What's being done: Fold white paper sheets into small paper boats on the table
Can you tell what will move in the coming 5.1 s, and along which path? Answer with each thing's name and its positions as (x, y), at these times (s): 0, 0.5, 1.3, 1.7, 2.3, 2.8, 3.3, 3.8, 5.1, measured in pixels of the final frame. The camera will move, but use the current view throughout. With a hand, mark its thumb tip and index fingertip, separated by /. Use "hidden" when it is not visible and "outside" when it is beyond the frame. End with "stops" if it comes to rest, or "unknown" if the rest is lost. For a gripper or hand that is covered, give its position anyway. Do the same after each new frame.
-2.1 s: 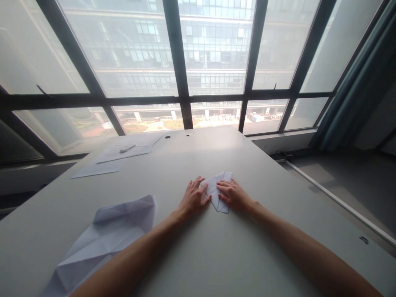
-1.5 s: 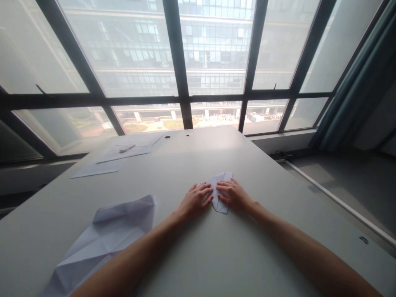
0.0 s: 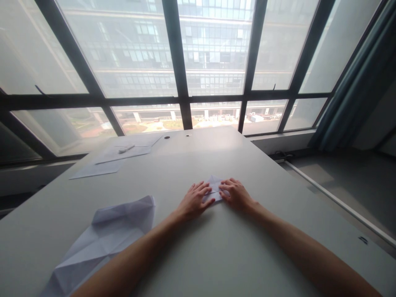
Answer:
left hand: (214, 200)/(213, 190) (214, 200)/(213, 191) (204, 192)/(209, 192) (208, 195)/(217, 194) (211, 197)/(217, 195) (212, 200)/(216, 193) (212, 201)/(215, 192) (211, 196)/(214, 193) (206, 191)/(209, 193)
right hand: (221, 193)/(218, 190) (221, 199)/(219, 192) (227, 188)/(220, 187) (222, 196)/(215, 196) (221, 193)/(220, 197) (222, 198)/(218, 194) (222, 201)/(218, 193) (222, 195)/(219, 194) (232, 183)/(228, 184)

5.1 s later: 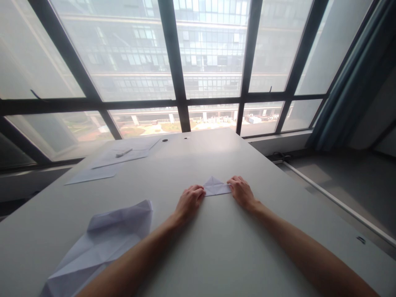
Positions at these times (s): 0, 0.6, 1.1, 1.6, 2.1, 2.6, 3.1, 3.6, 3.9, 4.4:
left hand: (204, 194)/(207, 196) (208, 200)/(218, 195) (209, 200)/(215, 197) (212, 204)/(218, 203) (212, 205)/(219, 194) (208, 198)/(212, 189) stops
right hand: (230, 185)/(227, 186) (218, 199)/(212, 198) (222, 193)/(220, 194) (214, 201)/(213, 186) (217, 196)/(213, 186) (219, 195)/(216, 186) (220, 194)/(216, 181) (222, 190)/(222, 180) (221, 190)/(224, 186) (220, 192)/(223, 187)

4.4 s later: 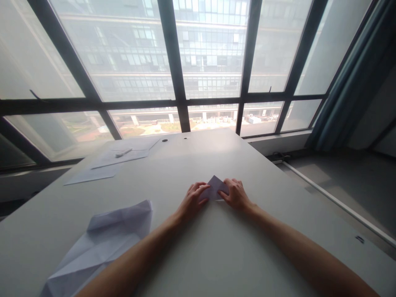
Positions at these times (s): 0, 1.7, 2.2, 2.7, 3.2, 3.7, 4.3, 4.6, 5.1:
left hand: (206, 199)/(211, 187) (204, 192)/(204, 194) (203, 192)/(205, 193) (201, 188)/(202, 190) (203, 189)/(204, 194) (201, 191)/(204, 192) (207, 196)/(213, 196) (208, 196)/(211, 196) (209, 199)/(212, 190)

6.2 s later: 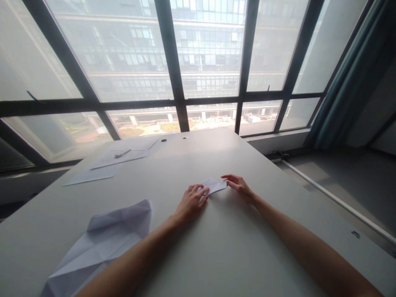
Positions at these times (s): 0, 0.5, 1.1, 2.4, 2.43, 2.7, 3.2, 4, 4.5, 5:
right hand: (226, 182)/(221, 178) (227, 186)/(222, 174) (224, 186)/(221, 181) (225, 188)/(225, 190) (225, 188)/(225, 190) (224, 187)/(224, 189) (221, 187)/(222, 190) (222, 189)/(222, 191) (222, 188)/(222, 191) (221, 192)/(218, 187)

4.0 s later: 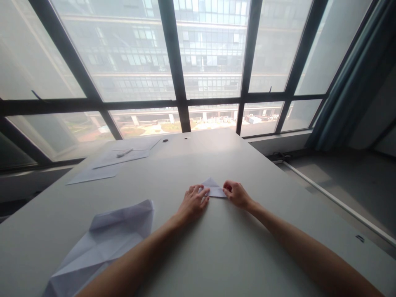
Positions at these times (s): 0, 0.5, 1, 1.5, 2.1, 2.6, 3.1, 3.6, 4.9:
left hand: (208, 197)/(211, 190) (208, 198)/(211, 190) (208, 198)/(210, 190) (207, 198)/(211, 190) (208, 197)/(211, 190) (205, 194)/(208, 189) (200, 193)/(206, 187) (199, 191)/(201, 182) (200, 188)/(198, 181)
right hand: (224, 189)/(224, 192) (224, 189)/(224, 192) (223, 193)/(220, 188) (224, 192)/(219, 186) (227, 190)/(222, 183) (225, 191)/(227, 189) (226, 187)/(226, 187) (227, 181)/(228, 176) (230, 181)/(228, 179)

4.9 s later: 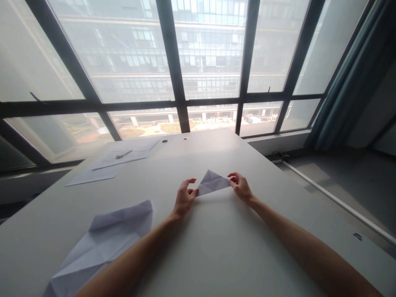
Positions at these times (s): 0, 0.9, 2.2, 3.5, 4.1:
left hand: (199, 188)/(197, 181) (204, 192)/(203, 192) (200, 193)/(201, 198) (202, 193)/(203, 194) (207, 197)/(203, 193)
right hand: (229, 181)/(227, 179) (231, 186)/(232, 188) (224, 189)/(224, 191) (224, 190)/(221, 190) (223, 190)/(220, 189)

